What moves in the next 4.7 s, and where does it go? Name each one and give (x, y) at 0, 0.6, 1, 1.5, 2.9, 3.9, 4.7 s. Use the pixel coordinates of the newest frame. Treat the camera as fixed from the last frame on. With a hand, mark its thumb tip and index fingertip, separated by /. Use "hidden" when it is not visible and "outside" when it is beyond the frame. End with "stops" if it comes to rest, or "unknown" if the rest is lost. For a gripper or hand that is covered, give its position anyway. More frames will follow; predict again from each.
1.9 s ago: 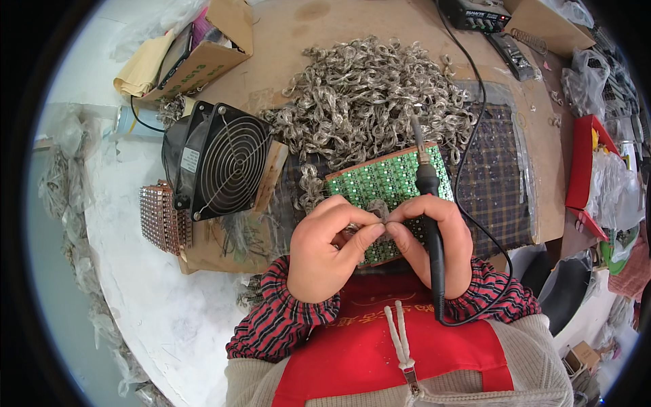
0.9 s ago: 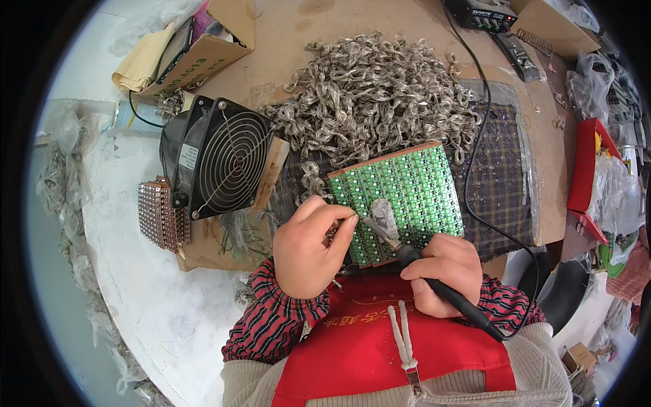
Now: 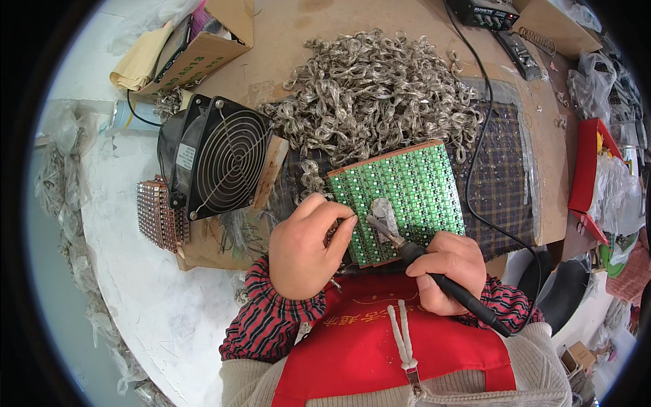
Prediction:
black soldering iron: (431, 270) (424, 268) (434, 265) (490, 219) (482, 154) (453, 192) (441, 208)
small coiled silver wire bundle: hidden hidden hidden hidden (405, 146) (363, 209) (361, 220)
left hand: (350, 221)/(346, 218) (351, 222)/(345, 220) (351, 224)/(344, 222) (393, 120)/(375, 112) (402, 155)/(399, 143) (374, 215)/(374, 198) (381, 219)/(375, 215)
right hand: (415, 277)/(412, 267) (410, 274)/(408, 267) (419, 272)/(416, 262) (458, 246)/(470, 216) (417, 156)/(456, 122) (403, 204)/(424, 190) (399, 221)/(408, 197)

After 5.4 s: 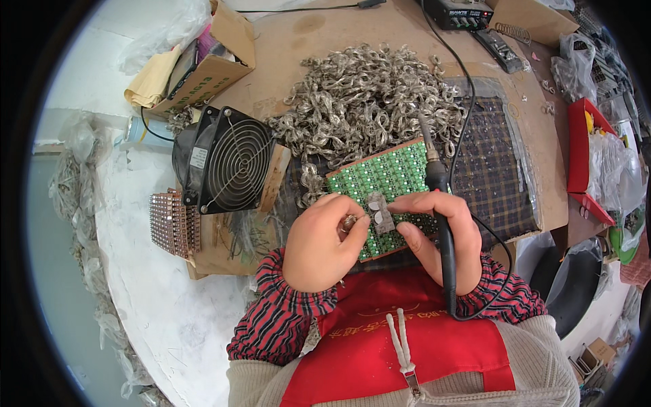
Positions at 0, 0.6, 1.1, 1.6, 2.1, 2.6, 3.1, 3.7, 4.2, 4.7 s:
black soldering iron: (441, 209) (424, 269) (427, 267) (422, 265) (430, 266) (433, 265) (426, 266) (432, 265) (449, 244) (478, 183)
small coiled silver wire bundle: (347, 223) (335, 230) (335, 230) (336, 230) (335, 232) (334, 233) (332, 233) (332, 234) (321, 224) hidden
right hand: (400, 229)/(413, 202) (412, 278)/(406, 272) (415, 277)/(410, 270) (412, 273)/(407, 266) (417, 274)/(414, 267) (420, 274)/(418, 265) (414, 274)/(412, 268) (417, 274)/(416, 265) (434, 261)/(431, 247) (454, 201)/(451, 171)

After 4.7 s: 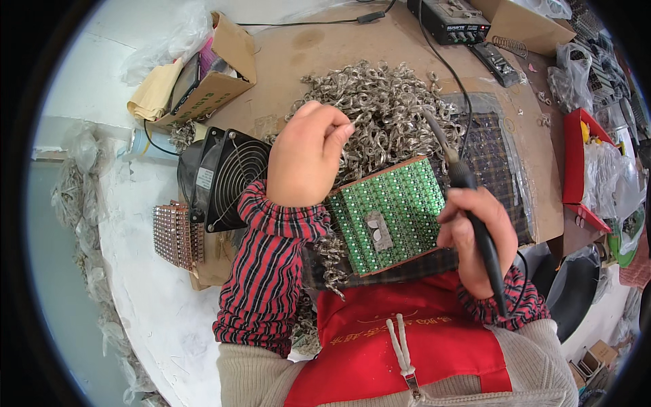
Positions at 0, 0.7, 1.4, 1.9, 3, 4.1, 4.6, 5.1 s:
black soldering iron: (471, 203) (465, 133) (449, 167) (460, 177) (430, 196) (438, 219) (420, 228) (435, 240)
small coiled silver wire bundle: (355, 124) (370, 127) (375, 190) (362, 198) (343, 217) (345, 234) (347, 246) (342, 250)
left hand: (345, 128)/(341, 128) (361, 138)/(362, 117) (366, 187)/(373, 175) (369, 203)/(367, 193) (370, 214)/(366, 214) (361, 238)/(354, 236) (369, 249)/(362, 247) (356, 246)/(349, 248)
right hand: (448, 221)/(446, 193) (414, 136)/(434, 112) (401, 190)/(418, 150) (394, 206)/(420, 183) (384, 221)/(401, 203) (401, 237)/(413, 226) (385, 250)/(398, 233) (414, 294)/(412, 231)

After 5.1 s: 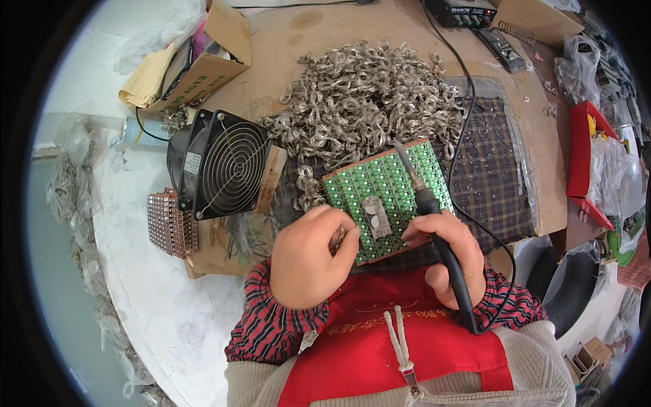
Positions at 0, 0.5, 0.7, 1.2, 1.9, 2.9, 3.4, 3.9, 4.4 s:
black soldering iron: (437, 229) (425, 279) (425, 280) (430, 277) (422, 276) (470, 235) (465, 151) (457, 128) (466, 144)
small coiled silver wire bundle: hidden hidden hidden hidden hidden hidden (364, 121) (390, 151) (378, 161)
left hand: (353, 233)/(346, 234) (350, 233)/(346, 231) (350, 233)/(345, 231) (348, 233)/(344, 232) (349, 235)/(345, 233) (369, 123)/(361, 112) (359, 94)/(357, 103) (382, 141)/(381, 142) (373, 167)/(378, 159)
right hand: (414, 286)/(412, 219) (411, 285)/(406, 278) (409, 285)/(405, 278) (412, 283)/(409, 276) (407, 281)/(402, 272) (441, 251)/(447, 229) (422, 157)/(431, 125) (395, 146)/(421, 107) (396, 162)/(426, 137)

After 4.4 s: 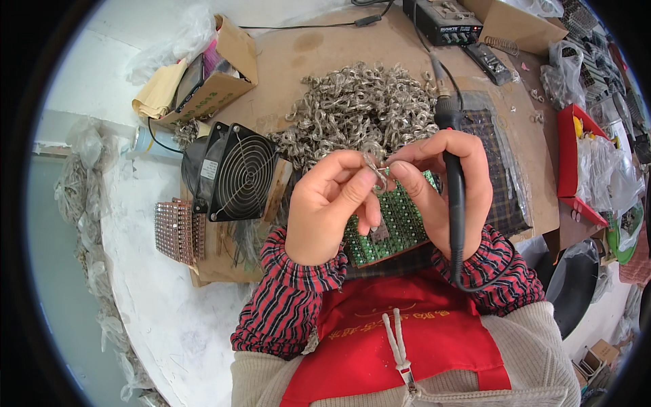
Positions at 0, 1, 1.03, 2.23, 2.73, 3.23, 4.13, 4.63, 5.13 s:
black soldering iron: (451, 151) (428, 186) (428, 184) (415, 202) (424, 202) (423, 205) (418, 270) (423, 283) (424, 280)
small coiled silver wire bundle: (374, 169) (342, 203) (342, 204) (343, 224) (347, 228) (347, 226) (338, 251) (342, 250) (347, 248)
left hand: (370, 174)/(375, 168) (356, 206)/(359, 179) (354, 210)/(361, 185) (370, 223)/(365, 220) (373, 229)/(369, 224) (369, 231)/(365, 224) (349, 252)/(348, 248) stops
right hand: (391, 170)/(415, 146) (380, 204)/(395, 187) (380, 204)/(395, 186) (381, 218)/(387, 192) (386, 220)/(394, 198) (390, 224)/(401, 203) (401, 296)/(397, 266) (412, 290)/(408, 282) (412, 288)/(408, 278)

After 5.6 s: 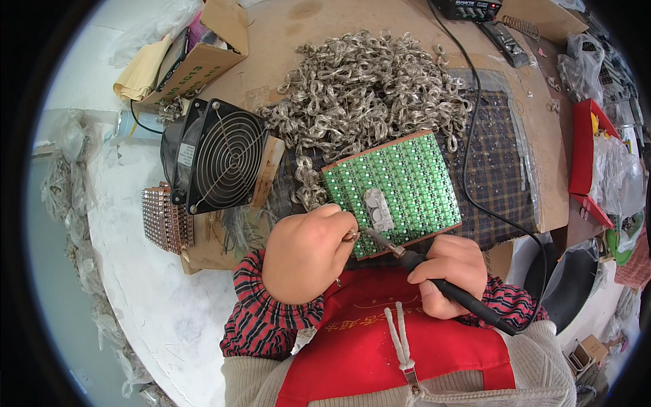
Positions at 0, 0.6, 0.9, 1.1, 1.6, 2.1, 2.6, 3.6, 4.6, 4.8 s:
black soldering iron: (432, 277) (435, 277) (439, 276) (457, 262) (478, 210) (478, 115) (453, 132) (452, 167) (438, 184) (439, 184)
small coiled silver wire bundle: (350, 236) (350, 235) (347, 238) (330, 231) (330, 231) (330, 231) hidden hidden hidden hidden
small coiled silver wire bundle: hidden hidden hidden hidden (353, 100) (355, 102) (378, 151) (363, 179) (342, 194) (343, 207)
left hand: (351, 237)/(345, 234) (349, 236)/(345, 233) (350, 243)/(345, 234) (343, 229)/(334, 212) (359, 110)/(349, 102) (368, 121)/(363, 121) (387, 150)/(379, 131) (381, 183)/(375, 169) (373, 194)/(371, 189) (376, 207)/(371, 205)
right hand: (418, 282)/(414, 276) (420, 284)/(419, 275) (423, 283)/(421, 275) (438, 272)/(437, 260) (452, 223)/(457, 187) (424, 118)/(448, 82) (401, 140)/(426, 103) (404, 179)/(419, 162) (395, 199)/(409, 182) (394, 203)/(412, 183)

